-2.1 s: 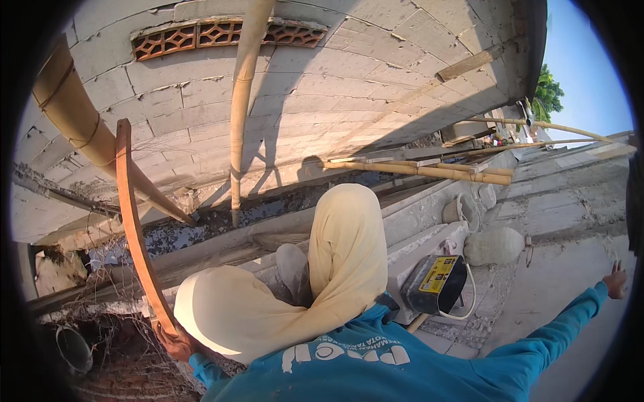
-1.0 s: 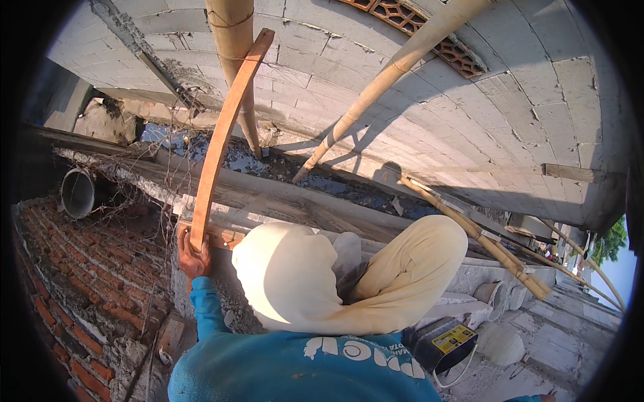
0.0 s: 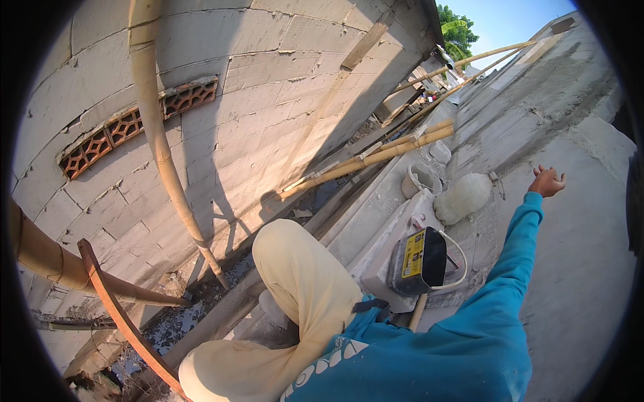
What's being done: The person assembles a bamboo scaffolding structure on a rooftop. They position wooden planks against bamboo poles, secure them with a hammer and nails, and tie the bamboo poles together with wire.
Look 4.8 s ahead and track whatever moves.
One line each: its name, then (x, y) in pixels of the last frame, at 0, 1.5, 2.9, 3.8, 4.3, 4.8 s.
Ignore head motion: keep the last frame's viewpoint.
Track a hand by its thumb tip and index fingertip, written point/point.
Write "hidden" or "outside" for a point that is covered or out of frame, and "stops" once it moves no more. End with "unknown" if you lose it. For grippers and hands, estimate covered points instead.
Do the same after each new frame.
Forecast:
right hand: (552, 172)/(562, 175) (502, 123)/(511, 122) (589, 123)/(586, 139) unknown

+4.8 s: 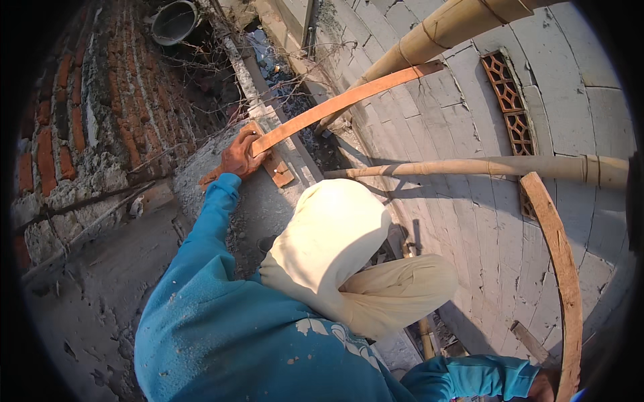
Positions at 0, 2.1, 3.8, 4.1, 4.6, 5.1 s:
long wooden plank: (571, 307) outside outside outside outside outside

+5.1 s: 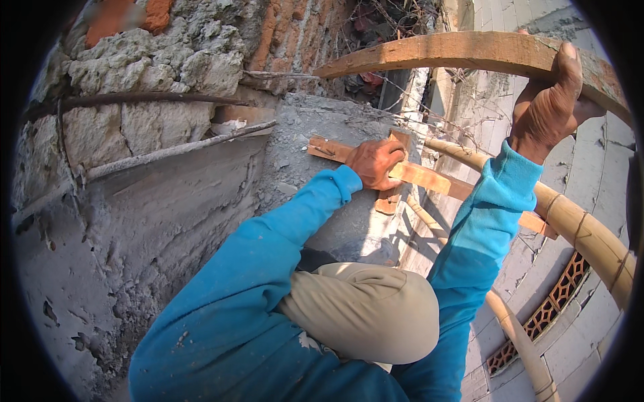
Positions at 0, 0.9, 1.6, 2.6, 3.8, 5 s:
long wooden plank: (553, 59) (543, 62) (530, 76) (579, 138) hidden hidden
left hand: (397, 179)/(402, 158) (398, 180)/(402, 158) (398, 178)/(402, 156) (392, 176)/(397, 156) (393, 157)/(391, 142) unknown
right hand: (563, 60)/(574, 53) (533, 49)/(568, 65) (488, 43)/(546, 78) (482, 94)/(503, 94) (466, 60)/(510, 63) unknown

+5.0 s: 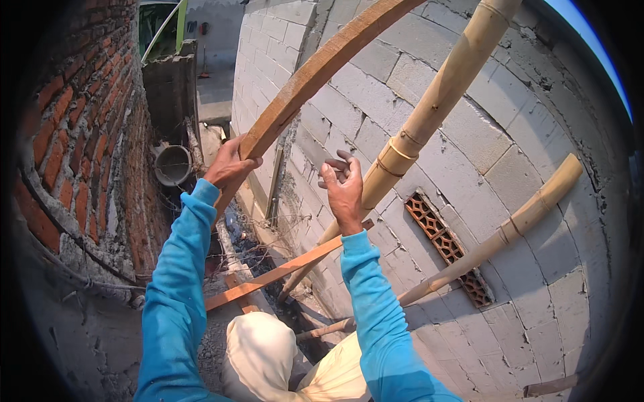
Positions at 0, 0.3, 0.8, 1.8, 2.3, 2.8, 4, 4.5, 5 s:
long wooden plank: (277, 116) (262, 172) (268, 155) (248, 149) (269, 136) (261, 168) (263, 162) (256, 159) (272, 159)
red-handled claw hammer: hidden hidden hidden hidden hidden hidden (571, 101) (548, 75) (521, 51)
left hand: (260, 159)/(259, 140) (297, 159)/(283, 146) (289, 160)/(276, 153) (269, 136)/(265, 137) (264, 151)/(260, 153) (273, 164)/(270, 155) (256, 185)/(251, 172) (260, 175)/(250, 168) (275, 172)/(267, 166)
right hand: (324, 165)/(338, 154) (395, 195)/(401, 184) (452, 256)/(458, 247) outside unknown

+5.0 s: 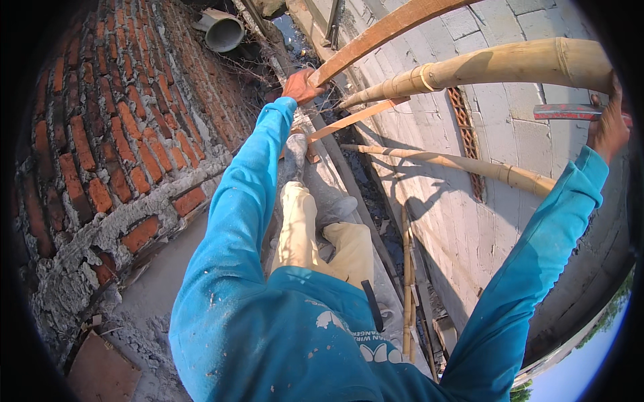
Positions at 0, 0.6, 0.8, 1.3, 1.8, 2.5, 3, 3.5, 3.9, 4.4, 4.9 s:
long wooden plank: (322, 74) (351, 80) (357, 80) (362, 84) (368, 79) (372, 81) stops
red-handled claw hammer: (586, 113) (601, 126) (600, 127) (603, 134) (606, 136) (606, 137) (612, 114) (591, 59) hidden hidden hidden
left hand: (324, 90)/(318, 76) (339, 93)/(335, 78) (346, 90)/(343, 77) (362, 96)/(358, 83) (363, 89)/(359, 78) (368, 90)/(364, 77) (369, 90)/(367, 81) (371, 88)/(370, 81) (371, 88)/(371, 81) (371, 90)/(370, 83) (372, 91)/(365, 80)

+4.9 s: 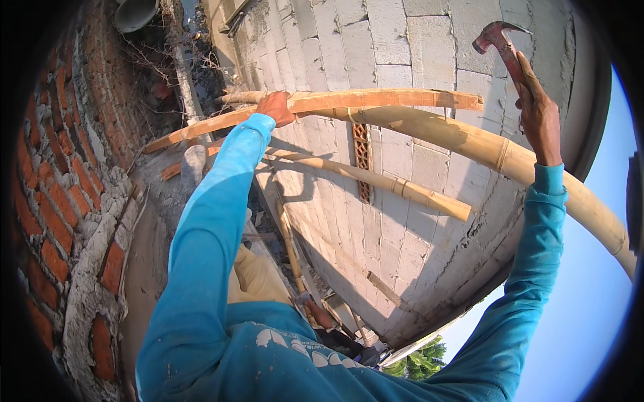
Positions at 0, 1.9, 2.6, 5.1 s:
long wooden plank: (300, 104) (299, 104) (301, 108) (310, 125)
left hand: (295, 116)/(287, 101) (290, 115)/(287, 103) (291, 117)/(289, 106) (300, 134)/(295, 121)

